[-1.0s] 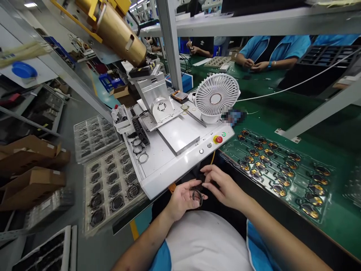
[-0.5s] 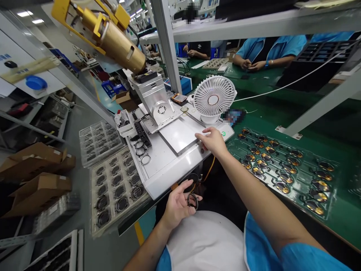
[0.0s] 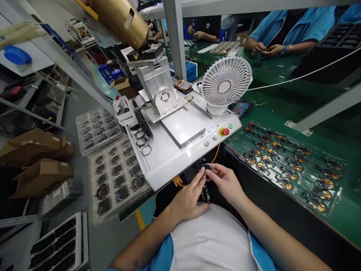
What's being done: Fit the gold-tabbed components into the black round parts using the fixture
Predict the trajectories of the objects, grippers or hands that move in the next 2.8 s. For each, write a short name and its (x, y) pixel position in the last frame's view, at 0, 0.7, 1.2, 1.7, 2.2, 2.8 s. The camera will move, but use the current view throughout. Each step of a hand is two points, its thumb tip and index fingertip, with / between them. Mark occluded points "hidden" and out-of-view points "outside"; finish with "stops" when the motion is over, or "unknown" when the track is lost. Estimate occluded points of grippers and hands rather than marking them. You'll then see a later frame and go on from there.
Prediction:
black round watch case: (206, 196) (204, 196) (195, 187) (195, 188) (195, 186) (190, 180)
gold-tabbed round component: (206, 169) (208, 171) (198, 186) (196, 188) (195, 186) (190, 180)
left hand: (209, 207)/(208, 175) (207, 208)/(209, 180) (199, 200)/(192, 177) (199, 202)/(190, 179) (197, 199)/(188, 177) (193, 188)/(186, 173)
right hand: (206, 171)/(203, 168) (205, 172)/(209, 174) (194, 188)/(204, 186) (195, 189)/(203, 184) (192, 185)/(201, 180) (186, 179)/(196, 178)

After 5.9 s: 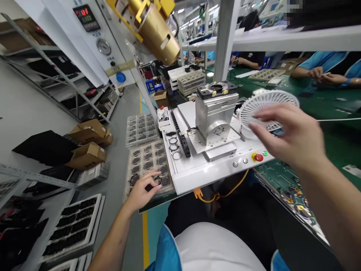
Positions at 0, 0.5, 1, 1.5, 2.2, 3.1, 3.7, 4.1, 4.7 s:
black round watch case: (217, 88) (213, 88) (245, 115) (271, 161) (260, 171) (248, 186) (223, 200) (223, 202) (233, 214)
black round watch case: (151, 185) (147, 170) (208, 90) (205, 86) (200, 80) stops
left hand: (160, 185)/(155, 192) (153, 168)/(156, 168) (212, 90)/(214, 93) (229, 113)/(222, 88) (220, 193)/(219, 183) (227, 202)/(227, 192) (225, 208)/(223, 192) (226, 211)/(222, 196) (235, 228)/(237, 200)
right hand: (251, 125)/(252, 122) (212, 94)/(210, 88) (244, 125)/(246, 116) (268, 163)/(270, 160) (256, 170)/(266, 155) (243, 190)/(247, 168) (270, 165)/(269, 164) unknown

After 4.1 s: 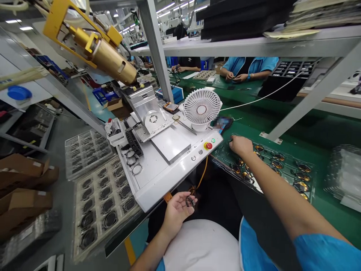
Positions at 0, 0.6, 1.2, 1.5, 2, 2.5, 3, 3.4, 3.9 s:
black round watch case: (190, 201) (198, 211) (185, 203) (184, 207) (191, 214) (193, 216) (194, 214) (183, 203) (183, 205)
gold-tabbed round component: hidden (204, 193) (192, 186) (186, 187) (187, 187) (190, 184) (195, 185) (189, 200) (184, 204)
left hand: (193, 209)/(190, 195) (201, 224)/(201, 193) (184, 211)/(190, 188) (183, 217)/(186, 188) (200, 224)/(186, 187) (202, 237)/(192, 197) (202, 232)/(198, 195) (186, 216)/(180, 194) (187, 219)/(179, 195)

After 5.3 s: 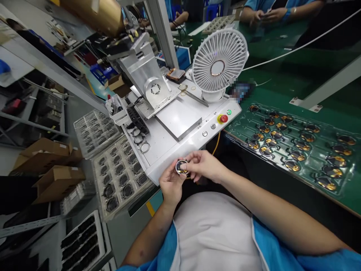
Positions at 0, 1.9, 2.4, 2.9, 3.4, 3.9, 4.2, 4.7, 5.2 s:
black round watch case: (121, 44) (121, 44) (121, 44) (121, 44) (138, 45) (196, 58) (235, 115) (226, 132) (227, 137)
black round watch case: hidden (100, 202) (100, 202) (101, 206) (64, 189) (141, 38) (136, 39) (130, 40) (124, 41)
left hand: (184, 174)/(175, 161) (211, 185)/(208, 173) (138, 188)/(135, 188) (122, 198)/(120, 207) (98, 177)/(103, 180) (158, 28)/(147, 51) (183, 62)/(157, 52) (180, 73)/(151, 45) (209, 179)/(208, 169)

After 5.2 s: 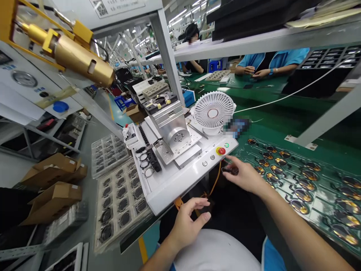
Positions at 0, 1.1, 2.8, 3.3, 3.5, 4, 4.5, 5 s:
black round watch case: (227, 169) (202, 209) (191, 217) (210, 226) (206, 224) (210, 223) (195, 205) (196, 212)
gold-tabbed round component: hidden (251, 141) (187, 200) (207, 192) (204, 192) (210, 194) (208, 202) (197, 211)
left hand: (210, 213)/(208, 201) (209, 219)/(204, 203) (193, 231)/(191, 194) (218, 241)/(207, 200) (216, 245)/(205, 203) (217, 240)/(213, 202) (199, 218)/(192, 195) (197, 226)/(191, 200)
right hand: (223, 174)/(221, 157) (246, 139)/(254, 143) unknown

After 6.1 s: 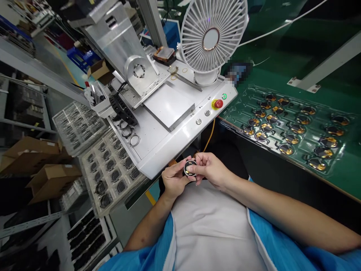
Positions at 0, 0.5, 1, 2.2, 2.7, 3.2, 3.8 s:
black round watch case: hidden (95, 192) (95, 192) (95, 192) (86, 194) (77, 197) (92, 170)
left hand: (196, 179)/(184, 161) (193, 176)/(182, 155) (196, 173)/(177, 151) (205, 175)/(203, 166) (120, 184)/(112, 190) (90, 195)/(89, 203) (86, 168)/(103, 169)
right hand: (184, 170)/(197, 168) (192, 101)/(198, 104) (187, 164)/(197, 166) unknown

